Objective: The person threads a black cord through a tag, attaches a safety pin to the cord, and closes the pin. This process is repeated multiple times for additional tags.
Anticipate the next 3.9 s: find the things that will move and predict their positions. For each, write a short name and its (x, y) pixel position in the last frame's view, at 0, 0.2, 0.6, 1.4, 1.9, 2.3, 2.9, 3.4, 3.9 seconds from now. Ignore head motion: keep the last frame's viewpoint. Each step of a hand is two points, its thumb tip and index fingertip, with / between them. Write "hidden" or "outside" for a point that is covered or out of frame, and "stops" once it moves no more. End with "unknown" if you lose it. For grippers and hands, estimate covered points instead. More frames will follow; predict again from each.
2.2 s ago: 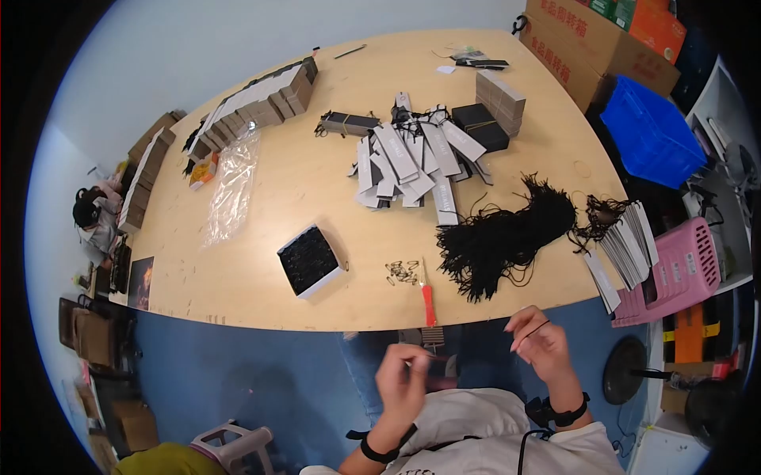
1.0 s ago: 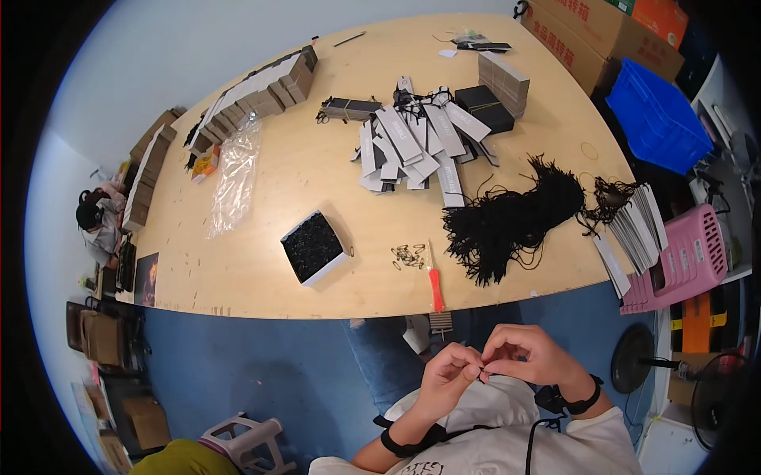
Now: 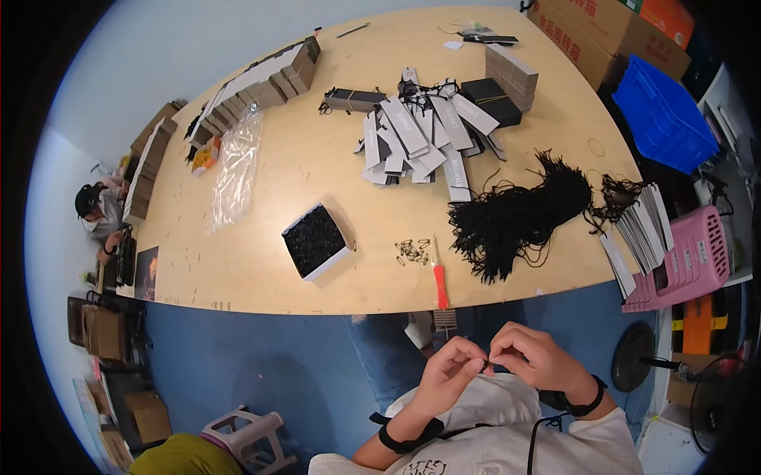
black cord: (486, 365) (488, 365) (489, 367) (493, 367) (494, 358) (489, 357) (483, 352) (478, 350) (488, 354)
small black safety pin: hidden hidden hidden hidden hidden (479, 371) (470, 375) (463, 378) hidden
left hand: (479, 363)/(479, 358) (480, 362)/(481, 359) (482, 362)/(487, 360) (486, 362)/(490, 359) (485, 366)/(488, 351) (476, 372)/(479, 372) (478, 360)/(478, 350) (457, 354)/(467, 354) (483, 363)/(485, 351)
right hand: (495, 362)/(495, 356) (494, 361)/(495, 355) (494, 366)/(496, 356) (499, 360)/(497, 357) (502, 350)/(503, 346) (502, 348)/(504, 344) (496, 350)/(498, 344) (500, 343)/(505, 337) (498, 350)/(501, 344)

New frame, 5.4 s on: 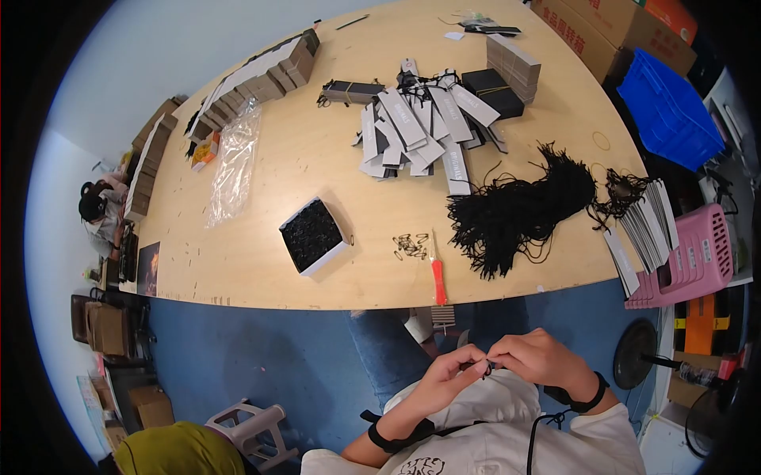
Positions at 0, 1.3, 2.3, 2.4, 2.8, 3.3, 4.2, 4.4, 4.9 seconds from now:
black cord: (489, 367) (484, 356) (479, 367) (479, 367) (489, 373) (491, 373) (480, 363) (484, 369) (478, 347)
left hand: (483, 366)/(487, 372) (478, 359)/(477, 354) (473, 363)/(474, 363) (473, 363)/(474, 365) (483, 370)/(481, 374) (479, 374)/(483, 375) (481, 367)/(485, 361) (478, 370)/(477, 368) (447, 349)/(451, 344)
right hand: (494, 364)/(495, 354) (495, 360)/(496, 354) (497, 368)/(492, 359) (498, 367)/(492, 359) (501, 369)/(508, 369) (504, 374)/(505, 375) (487, 371)/(479, 352) (492, 372)/(492, 362) (503, 347)/(507, 341)

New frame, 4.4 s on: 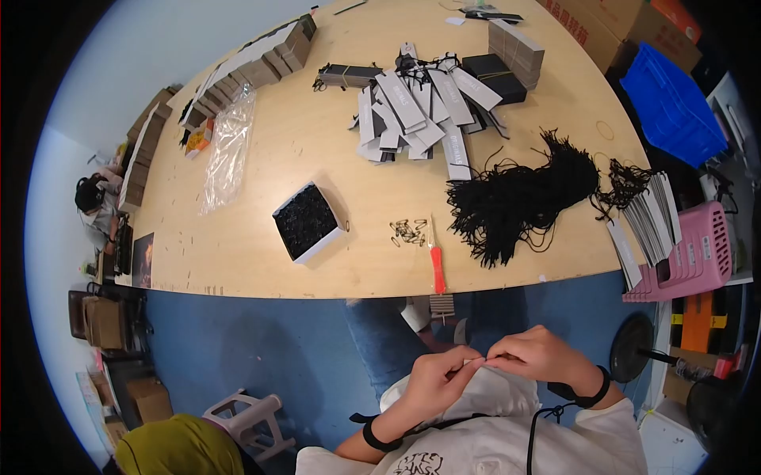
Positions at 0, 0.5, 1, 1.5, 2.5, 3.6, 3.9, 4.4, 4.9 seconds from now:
black cord: (484, 361) (478, 339) (482, 320) (473, 310) (475, 333) (469, 340) (484, 349) (494, 346) (498, 349)
small black safety pin: hidden (455, 342) (452, 326) (454, 330) (457, 338) hidden hidden hidden hidden
white and black paper tag: hidden hidden hidden hidden (469, 336) (463, 336) (474, 339) (496, 345) (499, 360)
left hand: (478, 362)/(477, 360) (446, 340)/(450, 335) (439, 331)/(445, 326) (428, 324)/(433, 315) (452, 342)/(450, 336) (458, 355)/(462, 351) (470, 362)/(476, 356) (472, 365)/(484, 358) (492, 355)/(498, 334)
right hand: (492, 365)/(493, 354) (503, 338)/(508, 333) (511, 315)/(515, 313) (508, 305)/(514, 302) (498, 330)/(499, 325) (482, 345)/(477, 334) (490, 342)/(493, 332) (500, 343)/(491, 334) (512, 338)/(505, 335)

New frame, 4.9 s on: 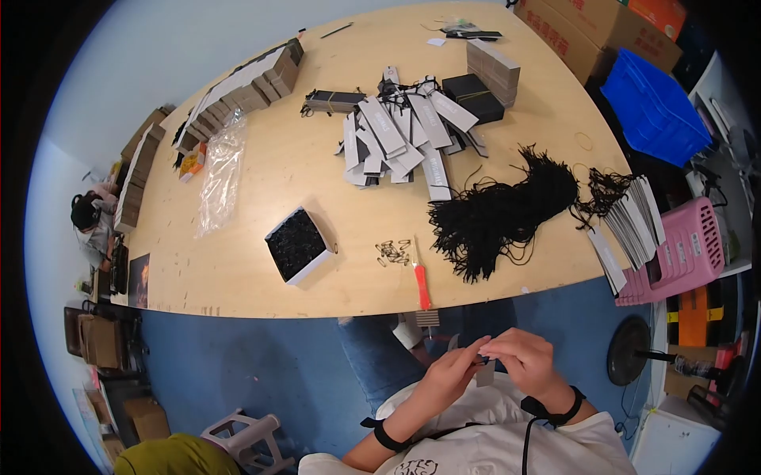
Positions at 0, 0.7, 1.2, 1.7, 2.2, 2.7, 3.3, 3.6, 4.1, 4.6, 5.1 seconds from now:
black cord: (483, 359) (586, 218) stops
white and black paper tag: (484, 369) (586, 252) (601, 251) (608, 261) stops
black cord: hidden hidden hidden (513, 258) (526, 263) (520, 257) (526, 258) (526, 263) (469, 301) (465, 309) (475, 313)
small black safety pin: hidden hidden hidden hidden hidden hidden hidden (376, 260) (441, 309) (451, 318) (459, 329)
left hand: (479, 366)/(483, 344) (383, 317)/(380, 315) (365, 281)/(355, 262) (368, 276)/(362, 263) (373, 272)/(369, 259) (377, 269)/(372, 254) (376, 267)/(368, 258) (378, 267)/(373, 262) (432, 313)/(428, 307) (444, 321)/(439, 316) (453, 332)/(454, 327)
right hand: (495, 348)/(487, 345) (584, 269)/(600, 244) (594, 259)/(605, 240) (518, 270)/(526, 267) (528, 274)/(536, 262) (519, 266)/(526, 262) (528, 270)/(529, 265) (515, 279)/(516, 276) (456, 319)/(455, 311) (458, 319)/(460, 314) (461, 331)/(466, 325)

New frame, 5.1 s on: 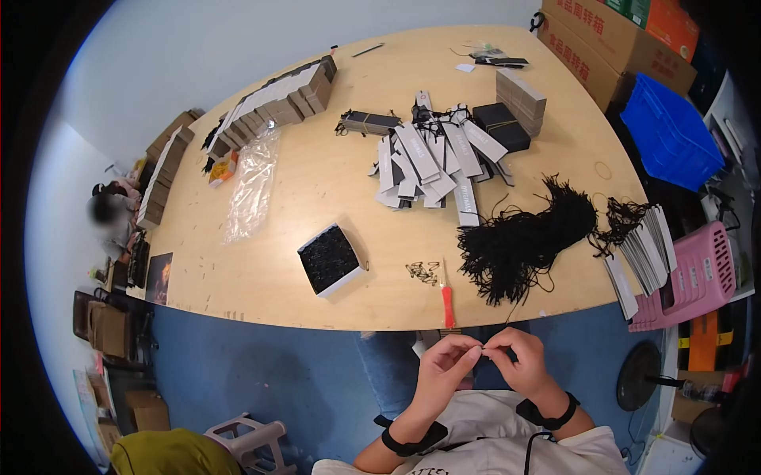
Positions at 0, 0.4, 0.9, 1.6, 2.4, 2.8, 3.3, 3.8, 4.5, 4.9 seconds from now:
black cord: (497, 332) (492, 358) (535, 336) (492, 369) (500, 382) (506, 389) (496, 393) (493, 392) (481, 376) (469, 366)
small black safety pin: (482, 347) (445, 344) (402, 338) (484, 372) (487, 385) (489, 392) (489, 399) hidden hidden hidden
left hand: (476, 350)/(477, 345) (463, 352)/(466, 350) (392, 340)/(396, 338) (474, 372)/(476, 369) (488, 387)/(491, 385) (490, 387)/(492, 380) (489, 392)/(488, 380) (485, 394)/(485, 378) (465, 388)/(466, 383) (462, 371)/(463, 362)
right hand: (483, 349)/(489, 343) (475, 380)/(480, 375) (583, 329)/(566, 341) (499, 366)/(496, 358) (500, 383)/(501, 371) (502, 380)/(502, 378) (498, 391)/(497, 388) (495, 395)/(491, 387) (486, 364)/(491, 357) (475, 373)/(478, 370)

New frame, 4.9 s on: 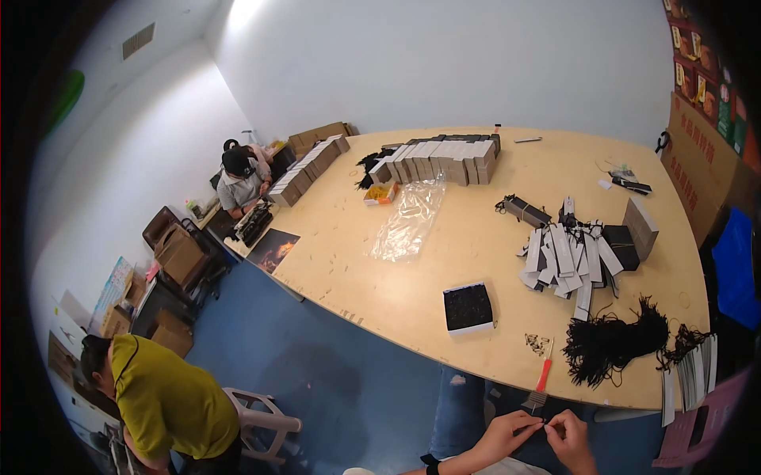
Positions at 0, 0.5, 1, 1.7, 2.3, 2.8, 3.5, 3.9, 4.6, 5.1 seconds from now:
left hand: (536, 425)/(539, 419) (538, 426)/(542, 427) (531, 407)/(542, 404) (540, 418)/(545, 414) (539, 418)/(542, 412) (538, 414)/(543, 408) (543, 425)/(546, 417) (543, 427)/(547, 426) (539, 422)/(540, 424) (541, 426)/(541, 432)
right hand: (549, 426)/(552, 424) (562, 418)/(568, 416) (545, 426)/(552, 422) (554, 412)/(556, 410) (552, 412)/(554, 411) (554, 409)/(555, 408) (553, 417)/(556, 415) (550, 421)/(553, 419) (545, 430)/(548, 426) (554, 427)/(555, 423)

